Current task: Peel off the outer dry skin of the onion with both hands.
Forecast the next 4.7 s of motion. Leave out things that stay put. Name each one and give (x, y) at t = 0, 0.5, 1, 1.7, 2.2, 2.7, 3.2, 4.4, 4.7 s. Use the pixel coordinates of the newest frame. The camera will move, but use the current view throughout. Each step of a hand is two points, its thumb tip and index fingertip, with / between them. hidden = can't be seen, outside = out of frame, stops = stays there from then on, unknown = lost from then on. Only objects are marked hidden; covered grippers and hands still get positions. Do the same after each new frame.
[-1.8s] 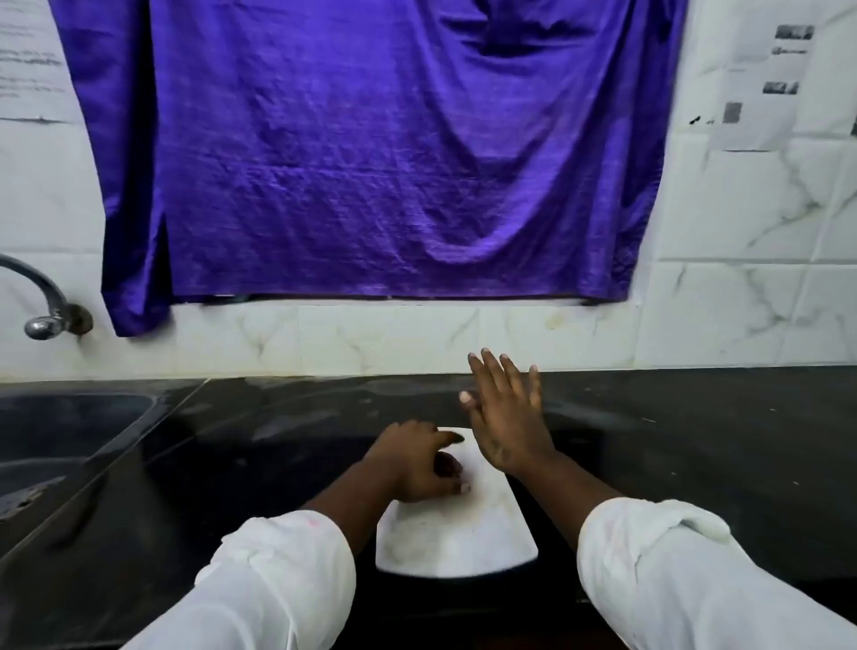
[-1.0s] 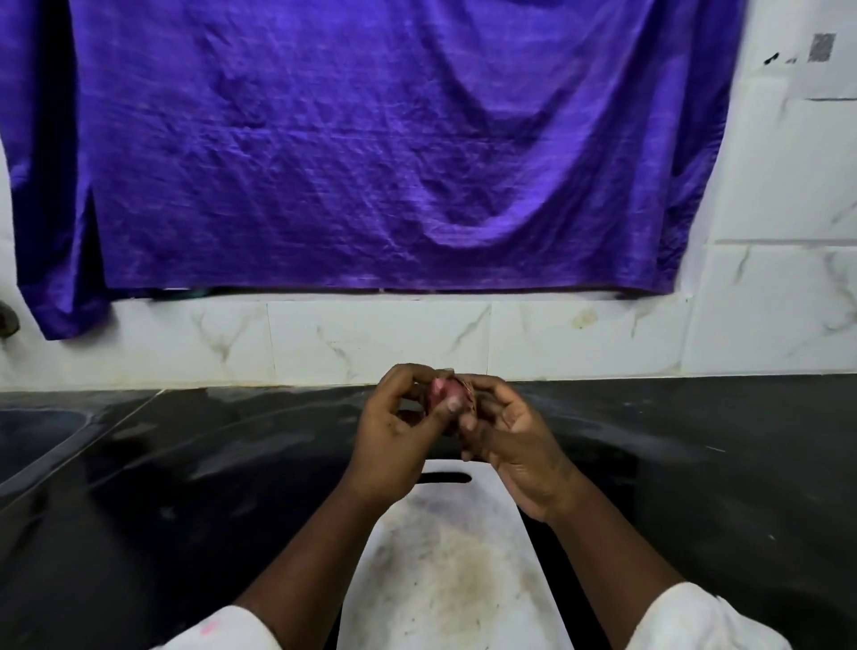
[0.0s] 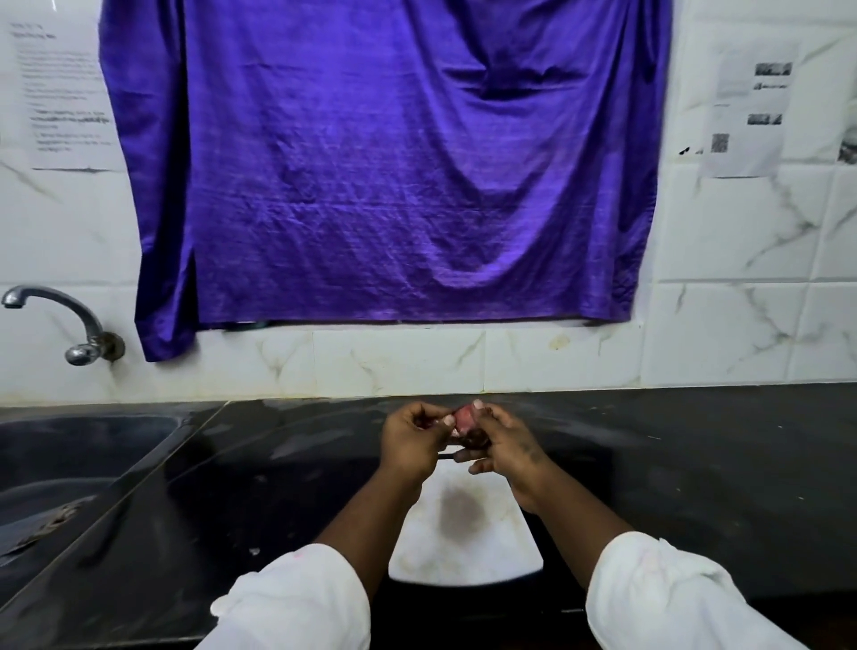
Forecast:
small red onion: (467, 422) (468, 428) (493, 437) (465, 419) (465, 409) (473, 412) stops
left hand: (449, 425)/(450, 421) (424, 441)/(438, 441) (437, 478)/(437, 457) (484, 436)/(468, 397) (478, 423)/(465, 387) (452, 425)/(454, 419) (473, 424)/(457, 439) (452, 415)/(456, 412) (457, 415)/(459, 401)
right hand: (472, 403)/(460, 412) (486, 403)/(468, 414) (514, 422)/(489, 436) (470, 405)/(468, 409) (477, 393)/(464, 400) (485, 400)/(465, 399) (471, 415)/(468, 399) (461, 431)/(467, 398) (469, 420)/(468, 395)

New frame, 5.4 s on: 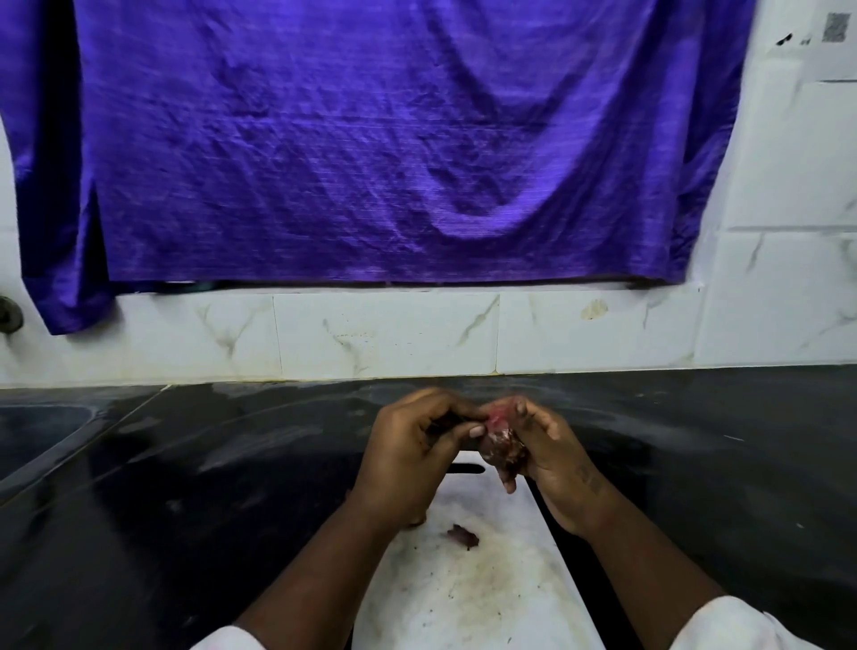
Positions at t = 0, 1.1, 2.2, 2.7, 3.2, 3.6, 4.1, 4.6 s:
small red onion: (502, 429) (470, 424) (472, 429) (471, 421) (479, 420) (468, 421) (466, 412) (430, 398)
narrow red onion peel: hidden hidden hidden hidden hidden hidden (501, 404) (471, 460)
left hand: (471, 425)/(478, 416) (490, 456)/(473, 393) (488, 449)/(477, 393) (479, 449)/(474, 385) (485, 450)/(486, 374) (499, 449)/(474, 391) (473, 427)/(469, 386) (411, 394)/(434, 373)
right hand: (514, 395)/(477, 414) (491, 420)/(483, 398) (488, 419)/(488, 414) (494, 414)/(488, 405) (503, 410)/(498, 413) (501, 414)/(496, 418) (510, 404)/(509, 412) (487, 454)/(483, 457)

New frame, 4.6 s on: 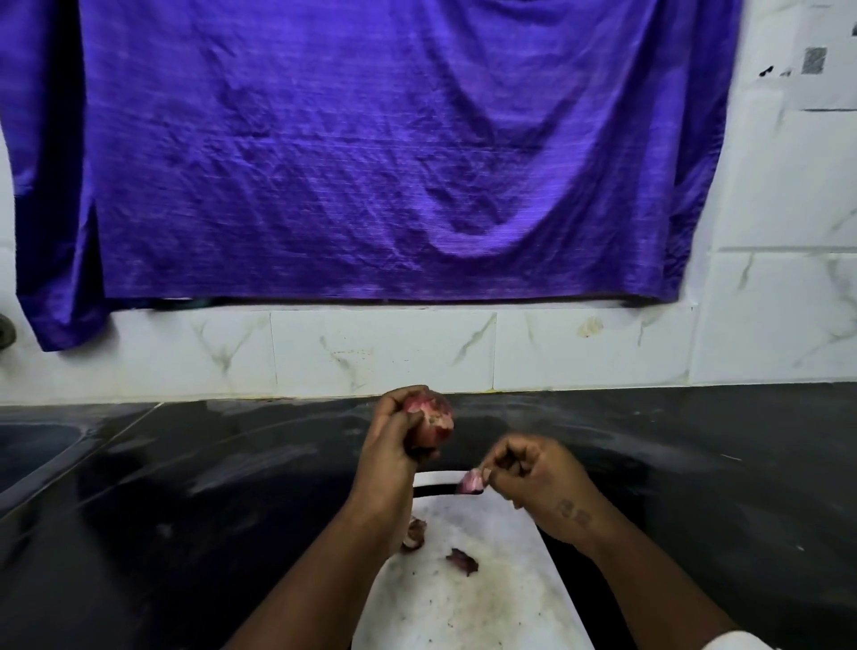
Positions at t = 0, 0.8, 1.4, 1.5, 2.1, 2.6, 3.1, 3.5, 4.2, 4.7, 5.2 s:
small red onion: (428, 418) (478, 438) (471, 441) (481, 438) (492, 439) (491, 442) (491, 441) (486, 442) (496, 437) (497, 450) (512, 430)
narrow red onion peel: (470, 482) (465, 532) stops
left hand: (410, 414)/(433, 393) (457, 423)/(466, 414) (440, 415)/(462, 421) (458, 423)/(468, 415) (460, 440)/(465, 434) (460, 444)/(466, 438) (460, 430)/(462, 438) (458, 429)/(455, 443) (481, 470)/(459, 475) (495, 469)/(482, 451) (507, 538)/(484, 519)
right hand: (486, 476)/(482, 478) (477, 461)/(478, 414) (474, 458)/(473, 408) (480, 451)/(480, 403) (479, 461)/(486, 410) (479, 470)/(483, 414) (480, 471)/(486, 411) (477, 471)/(483, 415) (503, 438)/(499, 411) (499, 434)/(481, 427) (527, 405)/(507, 419)

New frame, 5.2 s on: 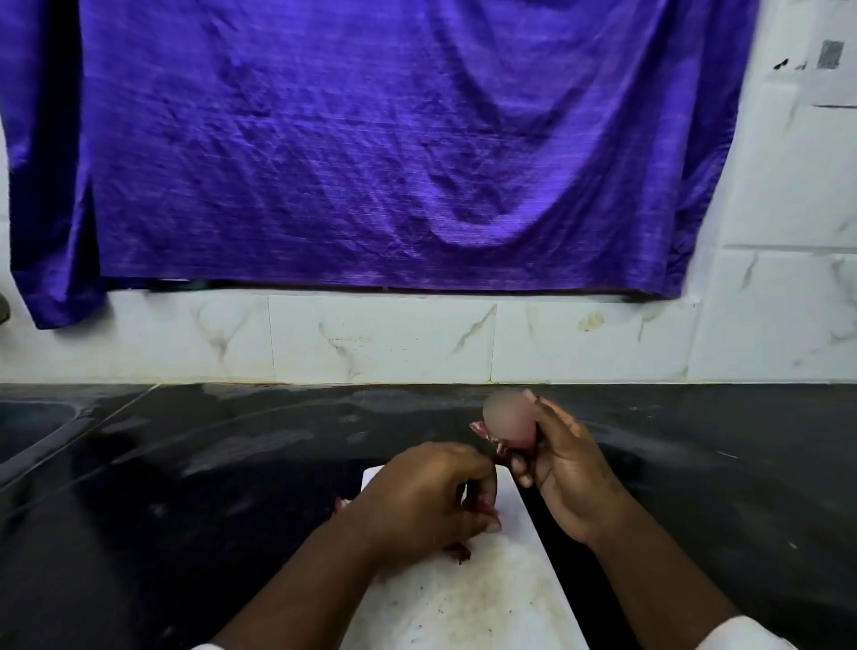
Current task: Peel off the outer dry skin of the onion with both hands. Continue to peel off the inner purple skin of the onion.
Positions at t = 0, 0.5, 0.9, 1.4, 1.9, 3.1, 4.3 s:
small red onion: (509, 420) (490, 433) (503, 433) (483, 445) (494, 448) (493, 455) (481, 451)
broad red onion peel: (486, 512) (494, 575) stops
left hand: (501, 527)/(478, 507) (478, 430)/(446, 444) (451, 428)/(443, 456) (450, 423)/(454, 424) (473, 444)/(482, 421) (470, 445)/(472, 441) (456, 420)/(460, 429)
right hand: (525, 395)/(504, 409) (507, 421)/(486, 403) (523, 420)/(491, 393) (492, 448)/(483, 411) (481, 460)/(485, 412) (478, 458)/(476, 428) (487, 461)/(473, 422)

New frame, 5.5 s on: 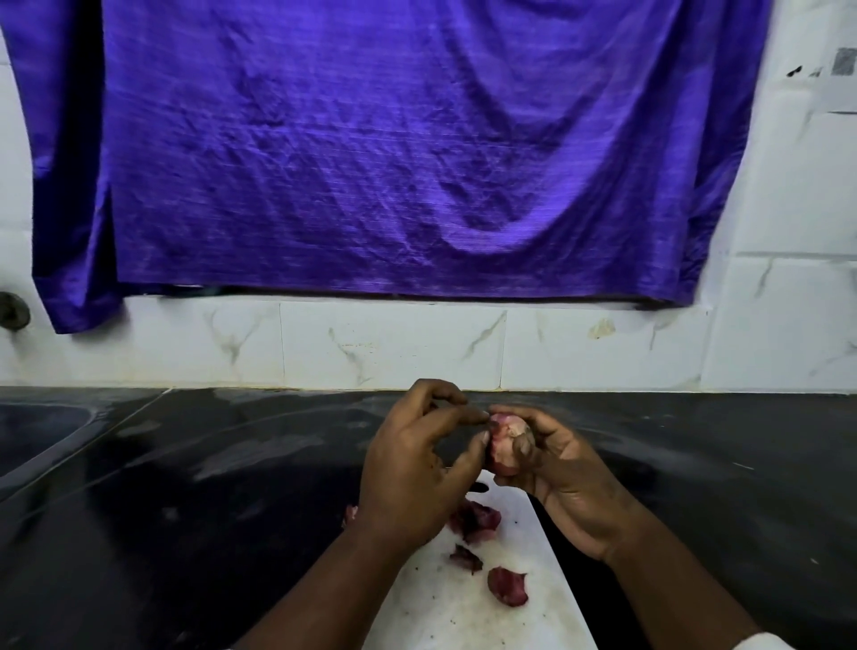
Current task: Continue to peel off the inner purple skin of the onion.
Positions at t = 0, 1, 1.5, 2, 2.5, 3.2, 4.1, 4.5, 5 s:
small red onion: (509, 444) (504, 444) (507, 455) (509, 453) (501, 448) (512, 456) (524, 482) (523, 469) (503, 457)
left hand: (481, 432)/(482, 412) (477, 434)/(484, 417) (482, 438)/(487, 427) (481, 433)/(493, 418) (475, 431)/(479, 422) (484, 436)/(492, 418) (498, 449)/(505, 441) (503, 442)/(513, 426) (492, 446)/(495, 434)
right hand: (513, 438)/(489, 413) (511, 437)/(489, 404) (514, 425)/(481, 419) (521, 417)/(494, 434) (503, 450)/(484, 432) (516, 415)/(486, 437) (505, 436)/(491, 468) (519, 431)/(481, 445) (515, 442)/(478, 433)

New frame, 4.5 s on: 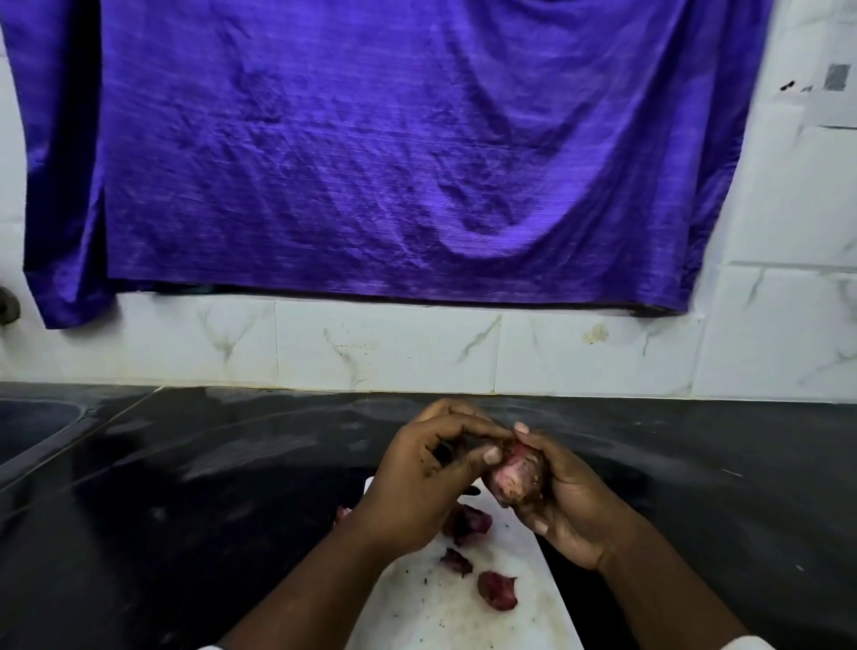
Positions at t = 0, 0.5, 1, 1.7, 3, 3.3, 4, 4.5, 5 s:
small red onion: (516, 473) (496, 461) (495, 450) (488, 439) (498, 448) (496, 449) (497, 437) stops
left hand: (496, 446)/(506, 430) (485, 450)/(488, 438) (468, 433)/(472, 439) (437, 409)/(446, 412) (483, 445)/(477, 438) (478, 441)/(476, 440) (481, 439)/(485, 417) (485, 443)/(480, 420) (480, 441)/(482, 439)
right hand: (512, 435)/(474, 449) (508, 446)/(472, 437) (510, 435)/(474, 430) (502, 455)/(477, 410) (510, 433)/(478, 427) (510, 435)/(476, 429) (513, 428)/(486, 416) (503, 436)/(486, 418) (508, 422)/(488, 417)

